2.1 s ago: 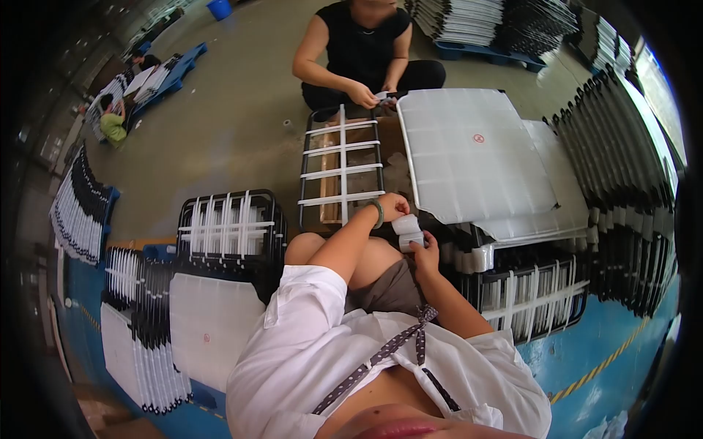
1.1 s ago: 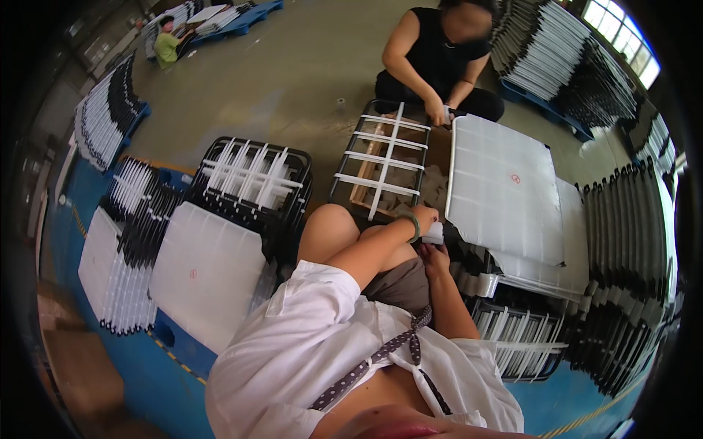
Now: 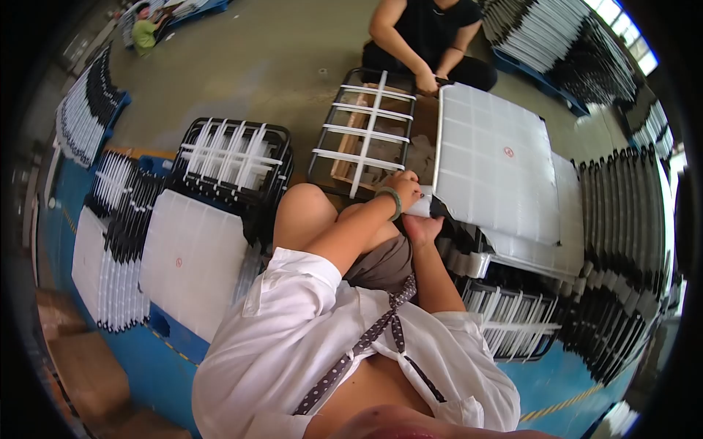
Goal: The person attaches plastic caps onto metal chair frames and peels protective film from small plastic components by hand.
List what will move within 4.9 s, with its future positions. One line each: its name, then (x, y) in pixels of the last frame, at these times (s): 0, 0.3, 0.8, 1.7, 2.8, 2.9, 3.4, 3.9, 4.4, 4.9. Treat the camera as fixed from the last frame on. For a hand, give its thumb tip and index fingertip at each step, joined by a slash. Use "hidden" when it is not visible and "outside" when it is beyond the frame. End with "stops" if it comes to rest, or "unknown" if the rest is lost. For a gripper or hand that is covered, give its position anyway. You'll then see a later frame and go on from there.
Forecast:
small roll of translucent plastic film: (417, 207) (416, 207) (415, 206) (423, 208) (403, 188) (408, 195) (416, 222) stops
left hand: (416, 195)/(416, 191) (415, 197)/(414, 194) (411, 194)/(409, 182) (417, 212)/(430, 195) (408, 204)/(408, 180) (412, 210)/(412, 186) (412, 234)/(418, 210) (411, 236)/(418, 206) (413, 183)/(413, 182) (421, 192)/(419, 192)
right hand: (443, 207)/(427, 188) (439, 203)/(428, 190) (441, 203)/(429, 189) (449, 217)/(431, 201) (421, 203)/(423, 214) (421, 202)/(423, 212) (432, 212)/(425, 206) (416, 222)/(427, 210) (413, 224)/(421, 215) (415, 229)/(418, 217)

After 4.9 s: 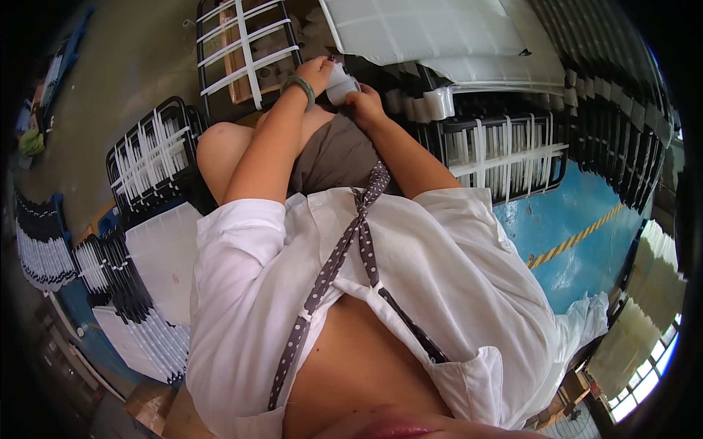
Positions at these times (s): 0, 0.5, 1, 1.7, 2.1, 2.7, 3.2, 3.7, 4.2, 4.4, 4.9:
small roll of translucent plastic film: (343, 91) (333, 79) (332, 74) (324, 67) (327, 74) (327, 94) (321, 163) (314, 147) stops
left hand: (329, 59)/(329, 59) (316, 64)/(321, 61) (316, 65)/(314, 45) (318, 66)/(311, 43) (327, 77)/(319, 61) (322, 115)/(324, 88) (320, 181)/(347, 149) (315, 167)/(339, 132) (319, 166)/(343, 139) stops
right hand: (346, 99)/(344, 85) (341, 83)/(342, 80) (366, 64)/(339, 58) (380, 64)/(338, 58) (345, 68)/(327, 68) (343, 70)/(338, 75) (340, 73)/(339, 79) (332, 71)/(335, 73) (329, 64)/(325, 70) stops

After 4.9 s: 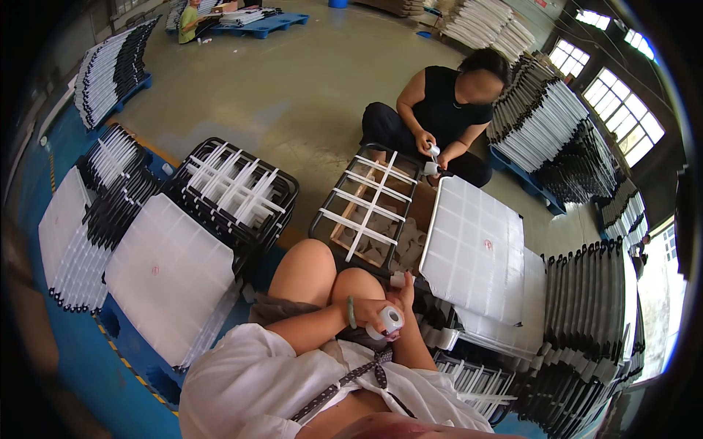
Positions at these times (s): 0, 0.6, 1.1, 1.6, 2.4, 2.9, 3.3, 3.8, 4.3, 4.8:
left hand: (382, 333)/(400, 328) (395, 324)/(406, 319) (395, 323)/(408, 317) (385, 327)/(399, 321) (382, 320)/(395, 323) (391, 326)/(410, 320) (396, 321)/(413, 317) stops

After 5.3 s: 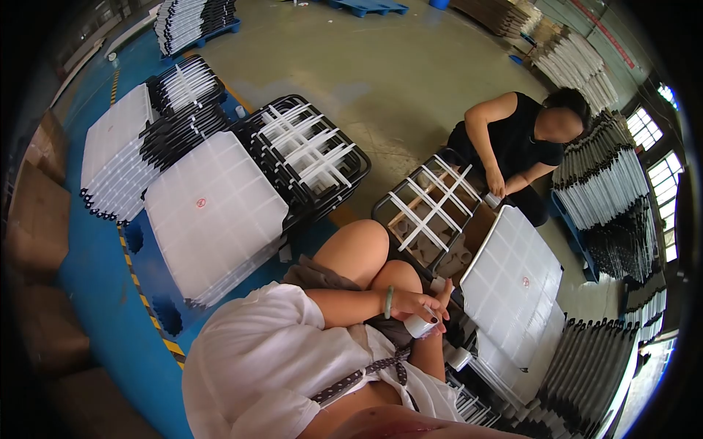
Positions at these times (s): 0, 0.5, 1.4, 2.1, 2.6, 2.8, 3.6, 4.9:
right hand: (449, 282)/(443, 277) (443, 288)/(447, 277) (438, 291)/(447, 278) unknown

